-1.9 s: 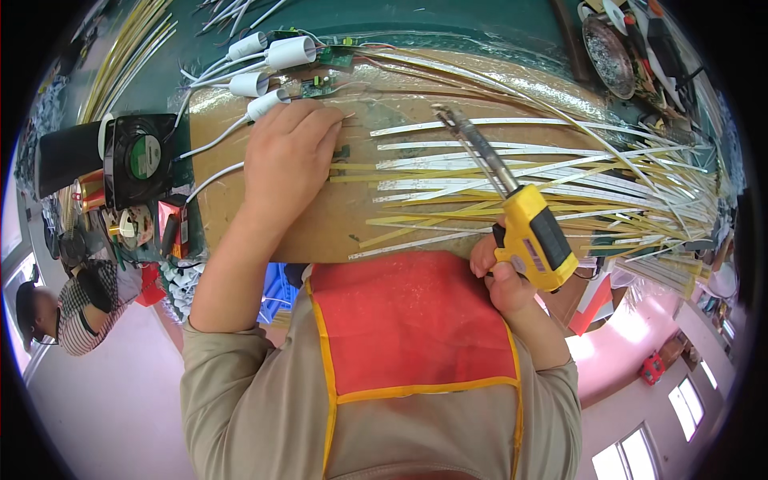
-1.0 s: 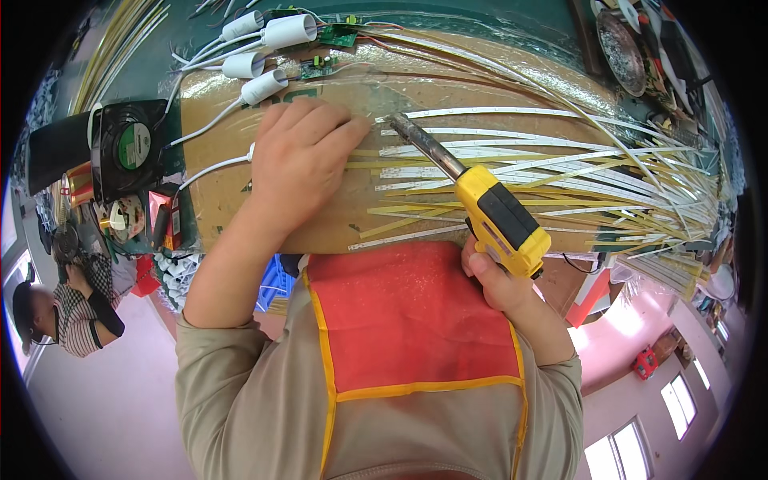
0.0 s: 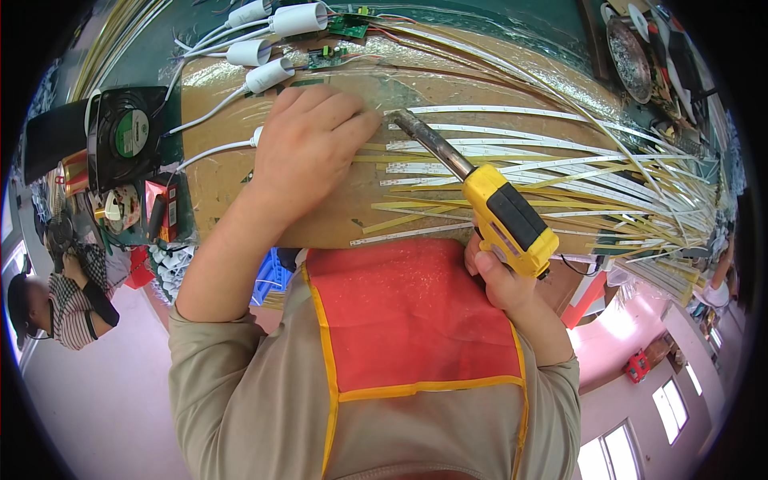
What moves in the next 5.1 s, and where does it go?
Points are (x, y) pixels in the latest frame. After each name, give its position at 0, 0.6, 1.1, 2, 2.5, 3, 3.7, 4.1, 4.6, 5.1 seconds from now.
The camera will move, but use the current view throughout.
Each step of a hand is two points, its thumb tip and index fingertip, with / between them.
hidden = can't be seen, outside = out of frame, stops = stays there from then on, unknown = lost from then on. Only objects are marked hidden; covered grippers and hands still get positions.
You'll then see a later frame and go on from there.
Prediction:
yellow soldering gun: (494, 199) (500, 198) (500, 198) (499, 198) (499, 197) (493, 194) (512, 202) (510, 199) stops
right hand: (469, 256)/(474, 219) (475, 257)/(478, 208) (475, 256)/(479, 209) (474, 254)/(478, 210) (473, 255)/(477, 214) (468, 253)/(473, 219) (482, 258)/(488, 208) (482, 254)/(486, 207) stops

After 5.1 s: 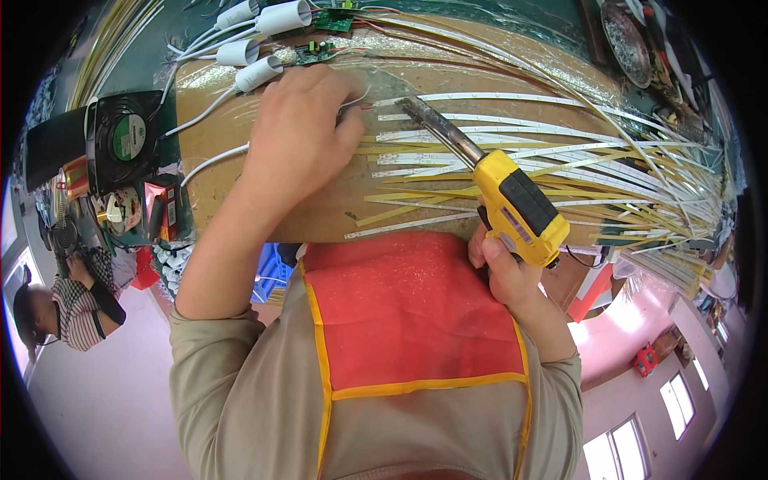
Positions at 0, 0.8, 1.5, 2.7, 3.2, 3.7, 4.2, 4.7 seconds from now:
yellow soldering gun: (505, 186) (504, 186) (497, 187) (528, 203) (530, 200) (537, 200) (545, 213) (539, 207)
long white LED strip: (517, 97) (517, 97) (517, 97) (517, 97) (517, 97) (523, 97) (532, 87) (530, 82)
right hand: (481, 244)/(482, 198) (480, 244)/(483, 197) (471, 248)/(475, 204) (484, 256)/(496, 200) (487, 256)/(496, 197) (497, 256)/(500, 191) (505, 261)/(506, 195) (498, 254)/(503, 194)

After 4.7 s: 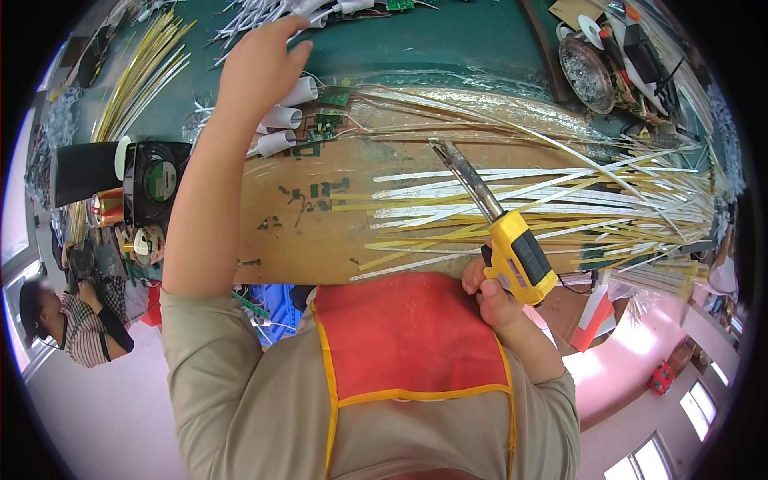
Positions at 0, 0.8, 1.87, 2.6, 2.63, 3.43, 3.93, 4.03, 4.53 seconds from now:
yellow soldering gun: (515, 242) (533, 241) (516, 243) (481, 245) (481, 246) (484, 243) (477, 241) (475, 239) (487, 240)
white end cap with cable and circuit board: hidden (310, 185) (276, 189) (274, 195) stops
left hand: (304, 44)/(302, 26) (247, 213)/(239, 198) (354, 191)/(365, 177) (353, 195)/(361, 183) stops
right hand: (480, 287)/(483, 235) (501, 285)/(495, 233) (482, 290)/(481, 238) (459, 296)/(461, 262) (459, 295)/(462, 261) (462, 294)/(464, 256) (458, 291)/(461, 257) (458, 290)/(460, 257) (465, 292)/(466, 250)

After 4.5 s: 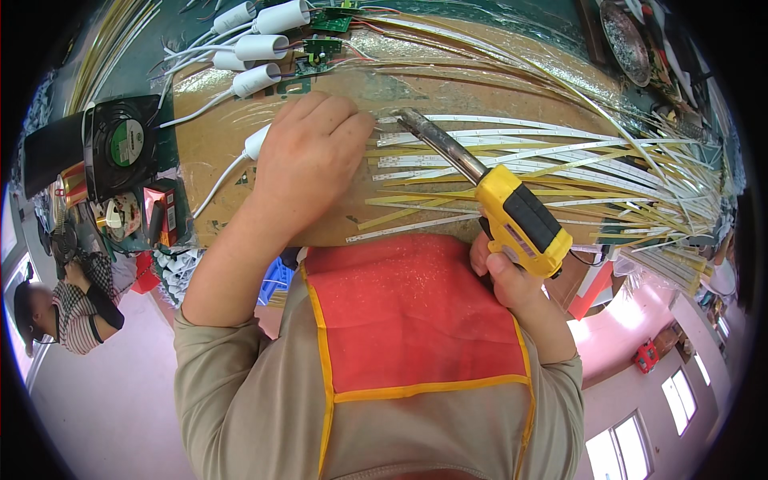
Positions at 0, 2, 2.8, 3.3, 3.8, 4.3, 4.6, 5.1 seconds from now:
yellow soldering gun: (509, 202) (502, 203) (504, 201) (508, 200) (514, 204) (566, 208) (579, 213) (576, 213)
long white LED strip: (518, 120) (518, 120) (518, 120) (518, 120) (518, 120) (518, 120) (521, 123) (499, 59)
right hand: (481, 260)/(482, 209) (477, 262)/(480, 219) (477, 260)/(481, 212) (480, 263)/(482, 210) (485, 262)/(483, 229) (530, 260)/(524, 197) (540, 260)/(535, 193) (537, 261)/(534, 192)

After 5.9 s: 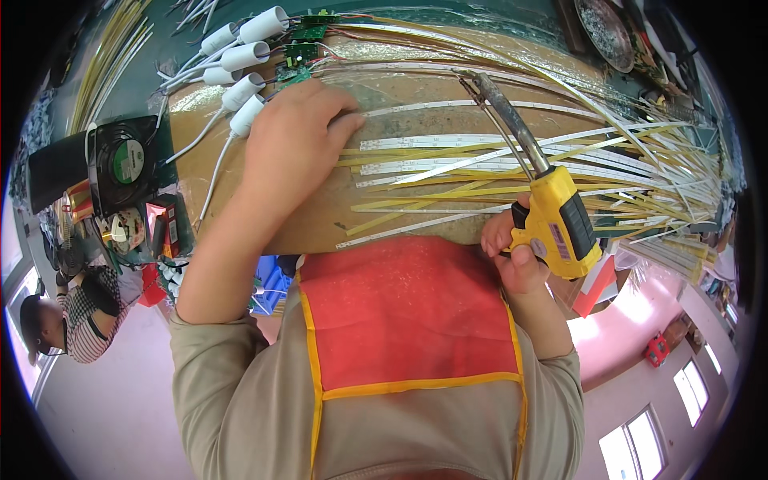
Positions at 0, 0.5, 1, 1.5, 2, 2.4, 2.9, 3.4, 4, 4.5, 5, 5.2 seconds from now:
yellow soldering gun: (558, 204) (557, 205) (554, 204) (549, 201) (553, 204) (557, 203) (554, 205) (551, 206) (546, 127) (524, 82) (528, 112) (531, 132)
white end cap with cable and circuit board: hidden hidden hidden hidden (267, 163) (263, 168) (259, 174) (253, 180) (262, 181) (271, 187) (258, 186) (256, 187)
long white LED strip: (510, 104) (508, 121) (521, 123) (521, 123) (521, 123) (521, 123) (521, 123) (521, 123) (521, 123) (473, 116) (479, 129) (485, 128)
left hand: (353, 117)/(347, 110) (338, 170)/(334, 157) outside unknown
right hand: (520, 256)/(516, 186) (519, 256)/(514, 187) (517, 252)/(512, 188) (514, 253)/(511, 187) (517, 256)/(512, 188) (517, 254)/(514, 187) (515, 257)/(513, 188) (514, 259)/(510, 190) (513, 202)/(496, 134) (495, 145)/(482, 97) (494, 181)/(487, 127) (496, 214)/(482, 137)

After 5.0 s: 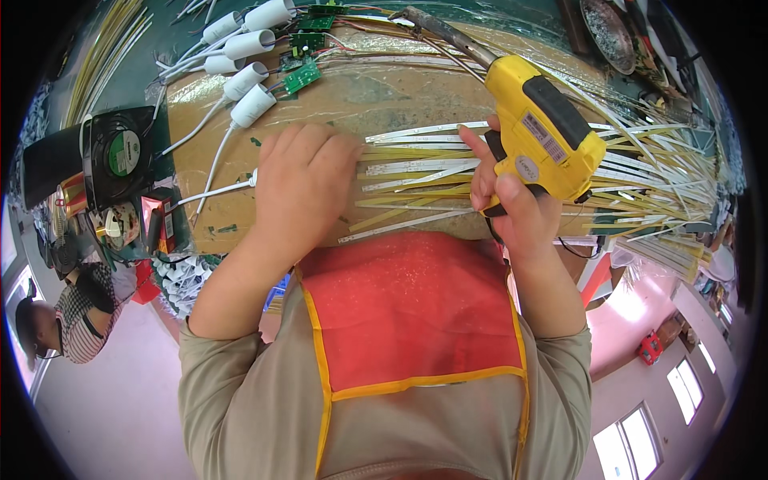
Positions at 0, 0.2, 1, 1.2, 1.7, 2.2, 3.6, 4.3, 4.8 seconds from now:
yellow soldering gun: (533, 108) (536, 128) (501, 216) (495, 215) (490, 211) (494, 212) (510, 217) (509, 217) (502, 213)
left hand: (352, 155)/(352, 147) (351, 148)/(349, 141) (348, 142)/(342, 139) (350, 143)/(343, 141) stops
right hand: (499, 176)/(491, 122) (502, 209)/(486, 132) (472, 276)/(473, 244) (470, 275)/(470, 227) (468, 269)/(469, 224) (472, 269)/(472, 239) (485, 270)/(486, 258) (485, 267)/(484, 259) (479, 272)/(476, 225)

